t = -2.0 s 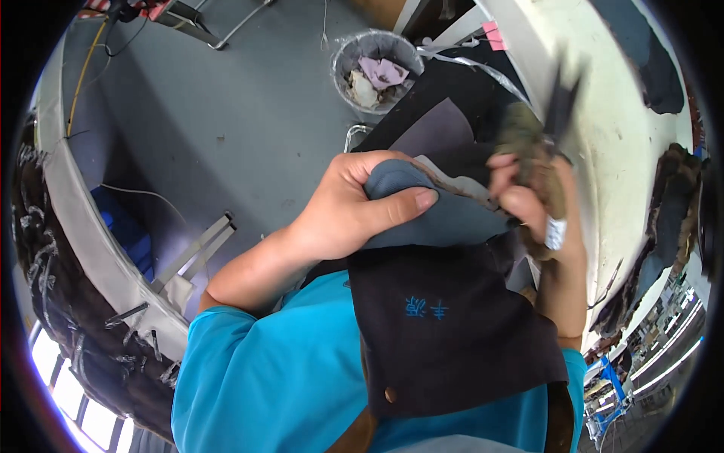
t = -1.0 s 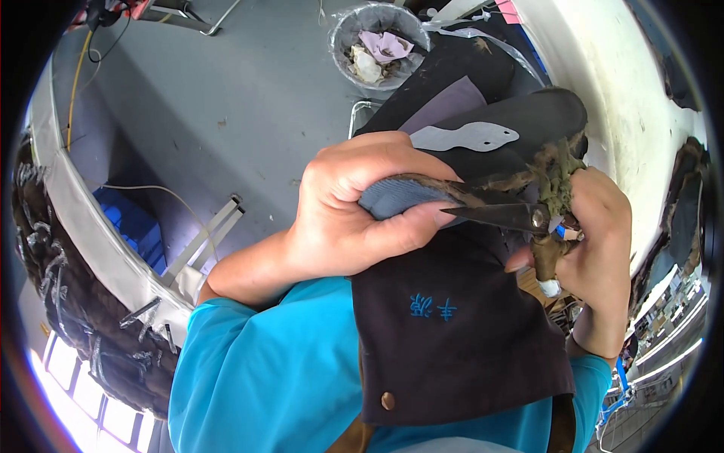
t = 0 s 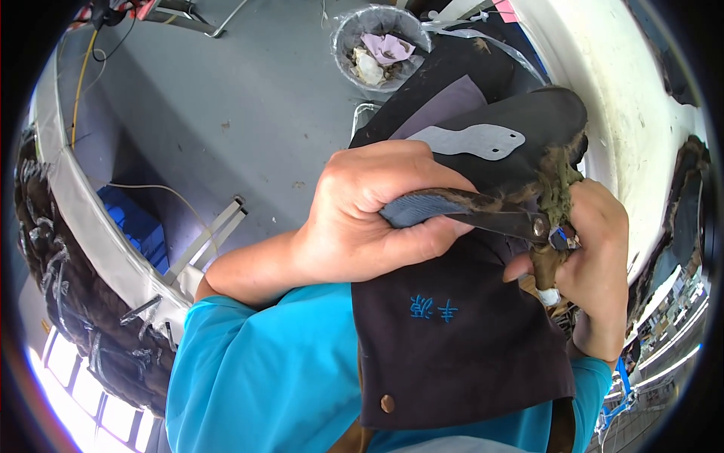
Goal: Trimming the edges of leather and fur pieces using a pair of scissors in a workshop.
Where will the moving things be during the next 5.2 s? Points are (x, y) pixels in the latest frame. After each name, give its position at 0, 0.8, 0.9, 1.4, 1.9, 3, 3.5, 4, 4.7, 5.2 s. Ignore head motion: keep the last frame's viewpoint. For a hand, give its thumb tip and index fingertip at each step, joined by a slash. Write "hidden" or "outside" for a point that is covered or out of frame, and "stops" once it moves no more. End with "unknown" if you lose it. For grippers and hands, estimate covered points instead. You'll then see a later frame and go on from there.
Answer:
scissors with cloth-wrapped handles: (540, 228) (544, 245) (542, 244) (544, 241) (543, 244) (540, 254) (536, 253) (534, 247) (549, 255) (540, 254)
fur-lined blue-grey and black leather piece: (475, 173) (483, 181) (484, 182) (487, 184) (488, 187) (494, 191) (492, 190) (492, 188) (526, 194) (519, 195)
left hand: (446, 226)/(465, 196) (448, 253)/(461, 216) (447, 254)/(462, 218) (454, 246)/(470, 214) (459, 257)/(473, 223) (462, 264)/(474, 227) (463, 258)/(475, 223) (462, 251)/(471, 213) (503, 245)/(503, 207) (495, 255)/(495, 222)
right hand: (524, 268)/(541, 203) (519, 282)/(553, 223) (519, 280)/(553, 221) (527, 263)/(553, 232) (524, 285)/(554, 224) (532, 295)/(550, 240) (529, 282)/(546, 247) (532, 282)/(535, 243) (530, 280)/(534, 244) (522, 273)/(530, 244)

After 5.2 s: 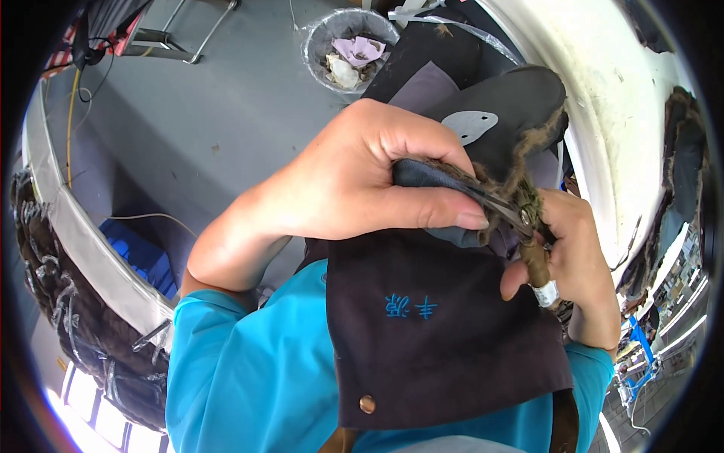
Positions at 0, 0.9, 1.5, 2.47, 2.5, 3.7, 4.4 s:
scissors with cloth-wrapped handles: (527, 228) (536, 233) (533, 234) (534, 237) (534, 236) (525, 238) (539, 242)
fur-lined blue-grey and black leather piece: (480, 162) (481, 169) (485, 175) (487, 175) (487, 175) (482, 181) (476, 177)
left hand: (463, 230)/(459, 195) (459, 232)/(455, 203) (462, 240)/(455, 216) (464, 250)/(440, 217) (463, 250)/(439, 217) (457, 257)/(432, 224) (445, 253)/(440, 216)
right hand: (511, 251)/(514, 218) (531, 260)/(534, 237) (529, 264)/(530, 236) (537, 277)/(547, 231) (536, 278)/(545, 231) (533, 270)/(553, 240) (535, 272)/(561, 237)

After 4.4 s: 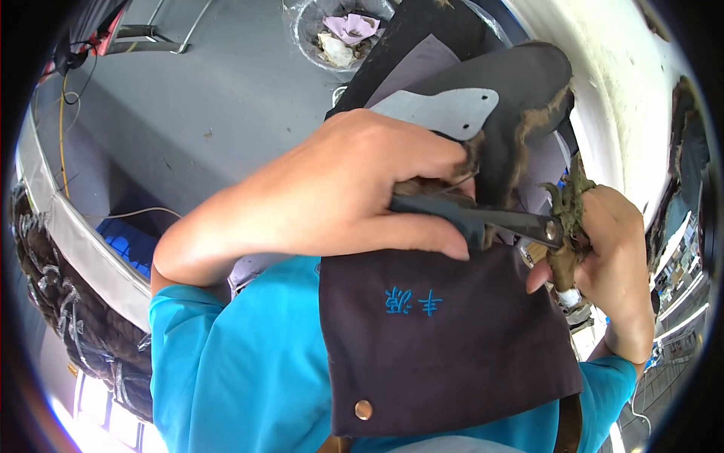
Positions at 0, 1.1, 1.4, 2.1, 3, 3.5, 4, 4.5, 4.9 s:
scissors with cloth-wrapped handles: (552, 231) (589, 107) (611, 120) (553, 226) (543, 232) (536, 230) (526, 217) (574, 159) (568, 138)
fur-lined blue-grey and black leather piece: (488, 161) (448, 150) (472, 160) (481, 162) (482, 182) (475, 186) (472, 182) (470, 170) (461, 162)
left hand: (454, 246)/(447, 204) (421, 217)/(404, 166) (468, 225)/(455, 183) (444, 227)/(453, 196) (452, 251)/(466, 215) (445, 253)/(454, 216) (444, 254)/(450, 219) (436, 241)/(453, 202) (446, 224)/(455, 185)
right hand: (547, 262)/(575, 226) (488, 201)/(510, 141) (498, 212)/(515, 141) (545, 278)/(573, 237) (539, 292)/(576, 233) (546, 269)/(565, 225) (526, 259)/(560, 219) (505, 256)/(513, 203) (481, 217)/(492, 193)

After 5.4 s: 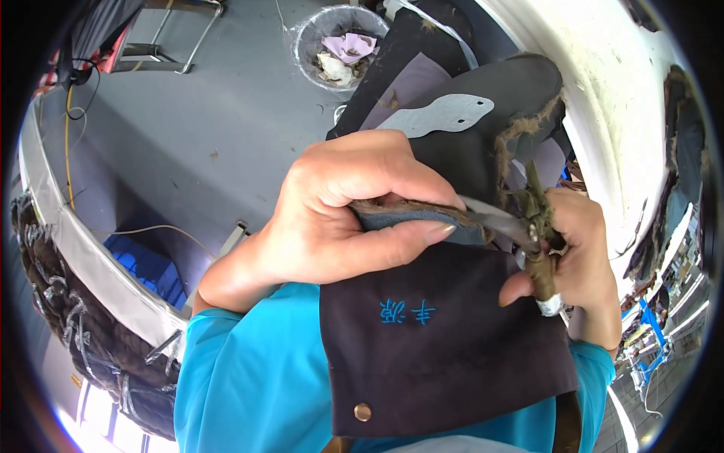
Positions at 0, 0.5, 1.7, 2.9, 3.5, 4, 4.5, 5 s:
scissors with cloth-wrapped handles: (533, 234) (528, 239) (607, 98) (677, 284) (658, 283) (633, 287) (608, 282) (607, 284)
fur-lined blue-grey and black leather piece: (464, 173) (461, 178) (465, 158) (588, 281) (582, 263) (587, 262) (583, 269) (580, 264)
left hand: (427, 237)/(442, 210) (428, 241)/(442, 216) (428, 216)/(411, 124) (399, 143)/(367, 8) (595, 320)/(677, 275) (584, 295)/(603, 281) stops
right hand: (498, 286)/(519, 228) (501, 271)/(526, 225) (514, 172)/(527, 108) (633, 297)/(652, 255) (602, 297)/(615, 276) (587, 341)/(614, 263) (580, 322)/(624, 289) (577, 321)/(625, 286)

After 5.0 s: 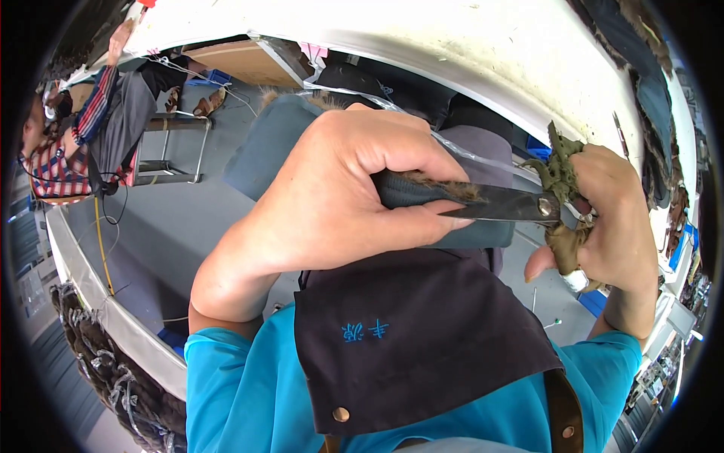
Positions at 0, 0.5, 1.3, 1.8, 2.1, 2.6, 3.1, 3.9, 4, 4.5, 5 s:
scissors with cloth-wrapped handles: (546, 207) (548, 208) (551, 209) (580, 115) (583, 108) (617, 123) (508, 121) (486, 149) (502, 188) (488, 234) (477, 232)
fur-lined blue-grey and black leather piece: (395, 189) (394, 187) (388, 184) (382, 175) (341, 175) (281, 149) (339, 207) (338, 216) (340, 214) (352, 222) (351, 222)
left hand: (441, 222)/(455, 196) (444, 220)/(452, 194) (442, 217)/(442, 195) (438, 214)/(436, 170) (250, 140)/(229, 106) (170, 161)/(167, 139) (362, 235)/(350, 230) (376, 238)/(377, 213) (378, 233)/(379, 208) (384, 237)/(388, 213) (381, 241)/(386, 216)
right hand: (537, 268)/(570, 195) (554, 245)/(572, 200) (558, 238)/(581, 209) (481, 214)/(483, 141) (501, 199)/(498, 136) (533, 195)/(535, 136) (484, 235)/(461, 148) (450, 247)/(447, 174) (484, 282)/(482, 193) (483, 294)/(489, 217) (473, 279)/(473, 221)

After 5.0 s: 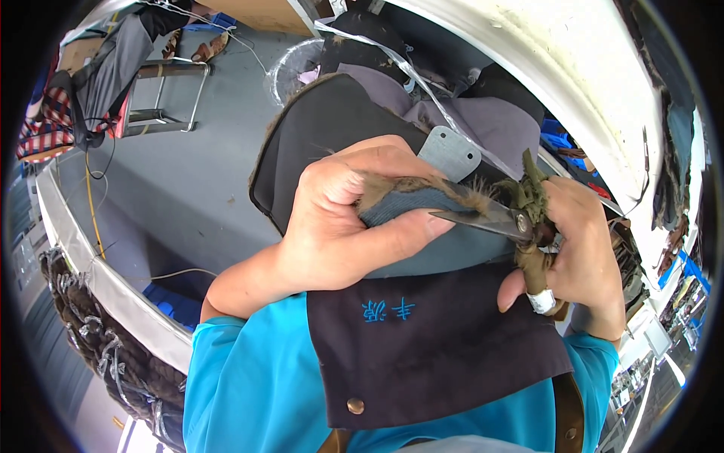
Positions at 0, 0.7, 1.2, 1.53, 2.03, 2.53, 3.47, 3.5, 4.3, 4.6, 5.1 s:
scissors with cloth-wrapped handles: (524, 224) (529, 221) (524, 227) (526, 227) (534, 223) (539, 218) (549, 214) (550, 215) (571, 220) (575, 227) (566, 230)
fur-lined blue-grey and black leather piece: (396, 196) (389, 193) (394, 202) (393, 205) (399, 202) (409, 207) (408, 208) (408, 210) (378, 158) (384, 155) (405, 150)
left hand: (430, 223)/(446, 195) (429, 222)/(444, 189) (433, 235)/(451, 201) (434, 241)/(449, 203) (442, 241)/(450, 203) (448, 245)/(461, 210) (452, 246)/(459, 212) (453, 247)/(460, 214) (454, 263)/(454, 223) (449, 260)/(473, 218) (454, 247)/(471, 216)
right hand: (510, 273)/(523, 211) (518, 253)/(535, 218) (503, 284)/(521, 203) (505, 273)/(529, 216) (530, 262)/(534, 211) (525, 261)/(547, 207) (551, 253)/(563, 203) (557, 249)/(566, 204) (575, 250)/(606, 214) (566, 269)/(601, 204) (553, 301)/(562, 228)

